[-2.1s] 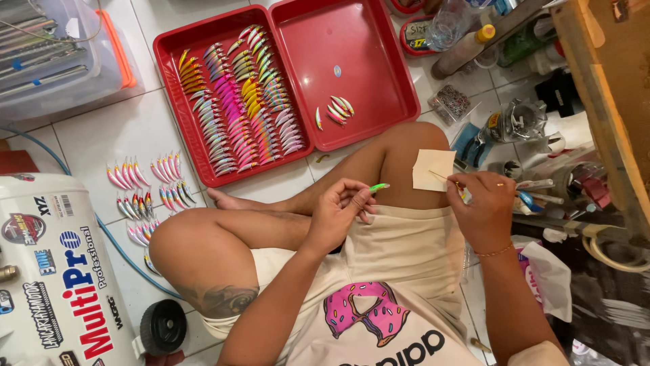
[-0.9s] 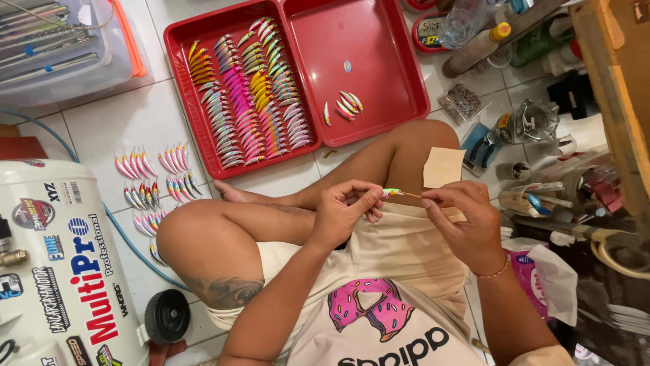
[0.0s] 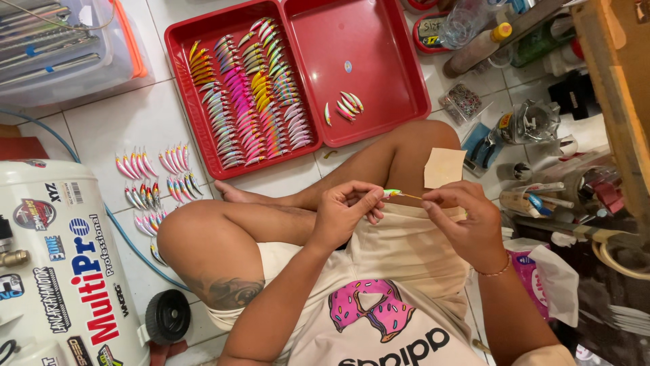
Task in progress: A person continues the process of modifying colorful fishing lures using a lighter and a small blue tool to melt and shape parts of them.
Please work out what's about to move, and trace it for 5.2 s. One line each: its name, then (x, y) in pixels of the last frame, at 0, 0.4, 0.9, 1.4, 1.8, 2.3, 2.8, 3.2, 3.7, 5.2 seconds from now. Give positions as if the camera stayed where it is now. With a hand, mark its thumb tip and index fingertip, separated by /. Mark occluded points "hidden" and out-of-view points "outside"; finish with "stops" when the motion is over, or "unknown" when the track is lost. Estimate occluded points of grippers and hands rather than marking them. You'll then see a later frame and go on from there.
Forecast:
thin wooden toothpick: (413, 196) (416, 194) (415, 194) (415, 195) (421, 191) (410, 196) (411, 196) (416, 191) (414, 194) (336, 165)
green, white and pink fishing lure: (389, 193) (391, 191) (390, 192) (390, 192) (390, 189) (388, 191) (388, 192) (389, 191) (390, 191) (255, 91)
left hand: (381, 192)/(382, 190) (384, 196)/(382, 188) (390, 200)/(385, 187) (390, 201)/(385, 189) (382, 194)/(380, 186) (379, 191)/(379, 188) (379, 192)/(379, 189) (387, 198)/(382, 186) (390, 200)/(385, 189) (258, 99)/(256, 99)
right hand: (426, 202)/(426, 198) (429, 199)/(431, 193) (428, 200)/(429, 194) (429, 199)/(428, 198) (433, 199)/(435, 193) (423, 198)/(422, 196) (426, 197)/(422, 198) (432, 198)/(432, 193) (428, 197)/(428, 196) (343, 168)/(342, 163)

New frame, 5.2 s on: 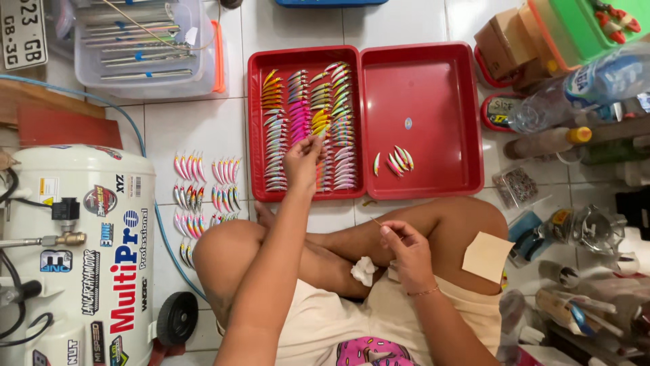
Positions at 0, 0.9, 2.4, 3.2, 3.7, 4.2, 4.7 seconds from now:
thin wooden toothpick: (378, 224) (380, 194) (406, 312) (497, 277) (497, 278) (466, 293) (442, 293)
green, white and pink fishing lure: (319, 133) (320, 71) (328, 80) stops
green, white and pink fishing lure: (377, 164) (377, 164) (385, 269) (395, 240) (405, 248) (415, 259) (417, 265)
left hand: (319, 139)/(317, 138) (315, 73)/(315, 72) (392, 264)/(395, 287) (402, 258)/(407, 256) (410, 267)/(412, 262) (417, 285)/(419, 279) (417, 290)/(418, 284)
right hand: (385, 229)/(385, 223) (387, 198)/(386, 197) (424, 323)/(417, 315) (505, 287)/(508, 287) (505, 287)/(507, 287) (480, 305)/(485, 301) (458, 302)/(460, 299)

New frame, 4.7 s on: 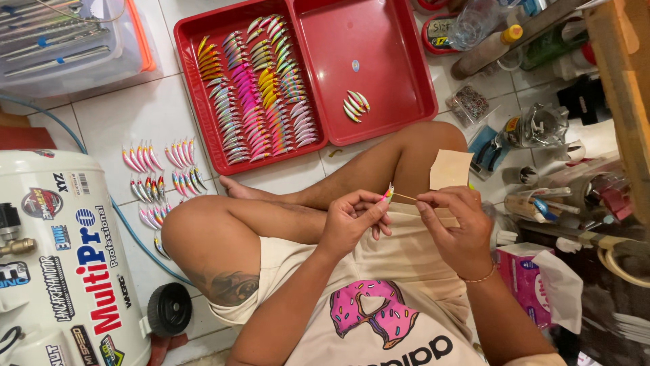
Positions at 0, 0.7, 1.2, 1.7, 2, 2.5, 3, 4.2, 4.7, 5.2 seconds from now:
thin wooden toothpick: (406, 197) (405, 196) (461, 172) (458, 177) (461, 176) (445, 191) (413, 204) (380, 176) (333, 130) (324, 128)
green, white and pink fishing lure: (388, 195) (388, 196) (376, 189) (377, 184) (381, 185) (389, 199) (391, 201) (368, 177) (260, 60) (243, 28)
left hand: (386, 206)/(386, 201) (387, 207)/(386, 203) (382, 198)/(378, 188) (365, 185)/(368, 185) (374, 188)/(373, 185) (381, 197)/(381, 192) (383, 200)/(382, 195) (352, 178)/(357, 175) (255, 65)/(252, 64) (238, 26)/(237, 29)
right hand: (421, 202)/(422, 197) (418, 201)/(420, 200) (470, 180)/(473, 177) (467, 182)/(467, 180) (471, 183)/(472, 181) (453, 196)/(456, 190) (426, 209)/(427, 204) (384, 177)/(388, 171) (336, 132)/(340, 127) (329, 135)/(333, 132)

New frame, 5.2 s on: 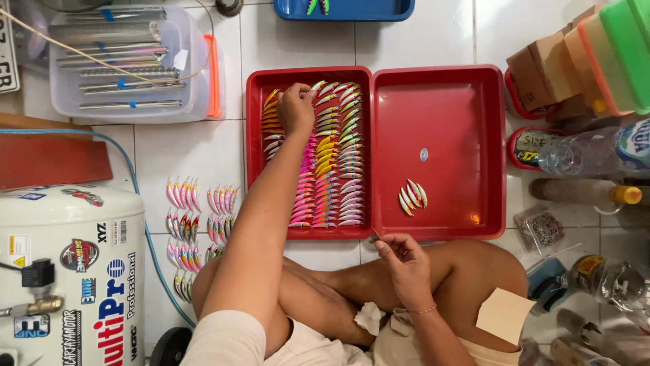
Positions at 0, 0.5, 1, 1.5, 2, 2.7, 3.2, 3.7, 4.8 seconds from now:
thin wooden toothpick: (376, 234) (372, 234) (398, 231) (409, 226) (419, 221) (407, 221) (403, 220) (399, 222) (515, 363)
green, white and pink fishing lure: (404, 205) (404, 205) hidden hidden hidden (299, 96) (313, 123) (333, 160) (432, 335)
left hand: (313, 91)/(311, 92) (318, 99)/(318, 102) (412, 202)/(413, 202) (410, 217)/(413, 214) (367, 136)/(380, 126) (299, 96)/(297, 93) (313, 95)/(315, 87) (337, 164)/(327, 153) (430, 344)/(432, 334)
right hand: (379, 243)/(383, 241) (376, 244)/(380, 241) (398, 239)/(399, 234) (398, 241)/(398, 236) (415, 234)/(415, 231) (405, 234)/(405, 231) (401, 233)/(401, 230) (399, 236)/(403, 226) outside

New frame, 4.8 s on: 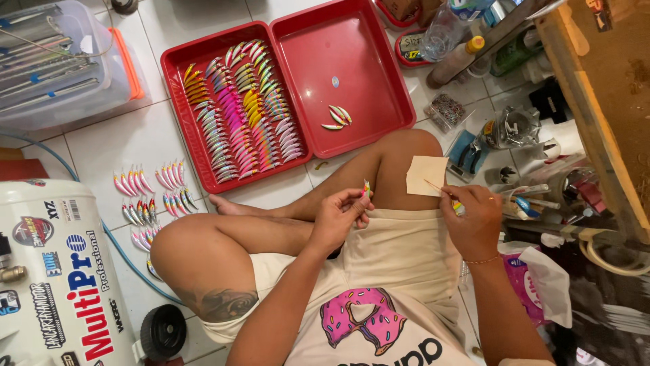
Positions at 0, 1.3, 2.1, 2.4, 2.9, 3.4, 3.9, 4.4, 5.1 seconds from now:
thin wooden toothpick: (434, 185) (389, 197) (385, 196) (386, 195) (444, 174) (433, 183) (433, 181) (397, 203) (396, 205)
green, white and pink fishing lure: (367, 190) (370, 195) (371, 196) (371, 196) (362, 187) (364, 187) (371, 194) (377, 201) (377, 203)
left hand: (368, 198)/(370, 194) (371, 207)/(372, 201) (373, 209)/(372, 202) (373, 209)/(373, 202) (363, 199)/(361, 185) (352, 187)/(357, 186) (361, 192)/(364, 189) (366, 198)/(368, 194) (366, 200)/(369, 196)
right hand: (446, 193)/(444, 189) (403, 204)/(402, 198) (399, 200)/(398, 200) (400, 201)/(398, 201) (459, 183)/(455, 180) (445, 187)/(442, 186) (443, 188)/(446, 184) (411, 208)/(409, 201) (411, 208)/(409, 207)

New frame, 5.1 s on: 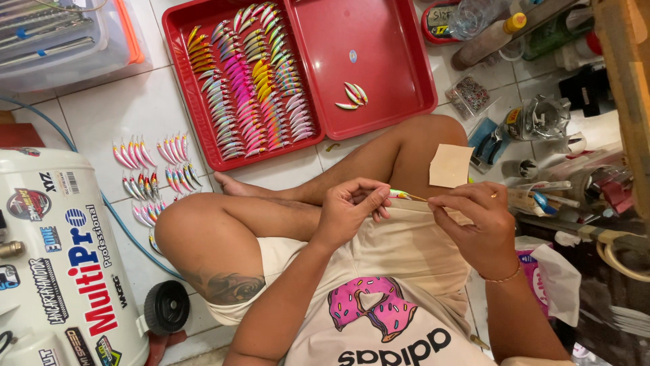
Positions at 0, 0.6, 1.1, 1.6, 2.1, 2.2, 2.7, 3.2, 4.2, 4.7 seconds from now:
thin wooden toothpick: (418, 198) (407, 184) (359, 116) (326, 116) (317, 124) (315, 123) (323, 113) (364, 133) (461, 180) (451, 179)
green, white and pink fishing lure: (397, 194) (389, 184) (328, 142) (201, 38) (210, 28) stops
green, white and pink fishing lure: (346, 106) (346, 106) (346, 106) (346, 106) (346, 106) (346, 106) (346, 106) (351, 125) (365, 180) (369, 176)
left hand: (386, 191)/(388, 186) (378, 182)/(381, 177) (323, 150)/(322, 147) (203, 48)/(198, 48) (205, 32)/(206, 33) (206, 31)/(206, 32) (309, 55)/(297, 51) (356, 118)/(350, 111) (368, 189)/(367, 176) (368, 183)/(368, 178)
right hand: (435, 203)/(434, 202) (408, 189)/(414, 183) (356, 125)/(363, 118) (327, 123)/(330, 118) (321, 130)/(324, 127) (320, 130)/(322, 127) (328, 116)/(331, 112) (356, 106)/(358, 103) (473, 190)/(474, 187) (464, 187)/(464, 184)

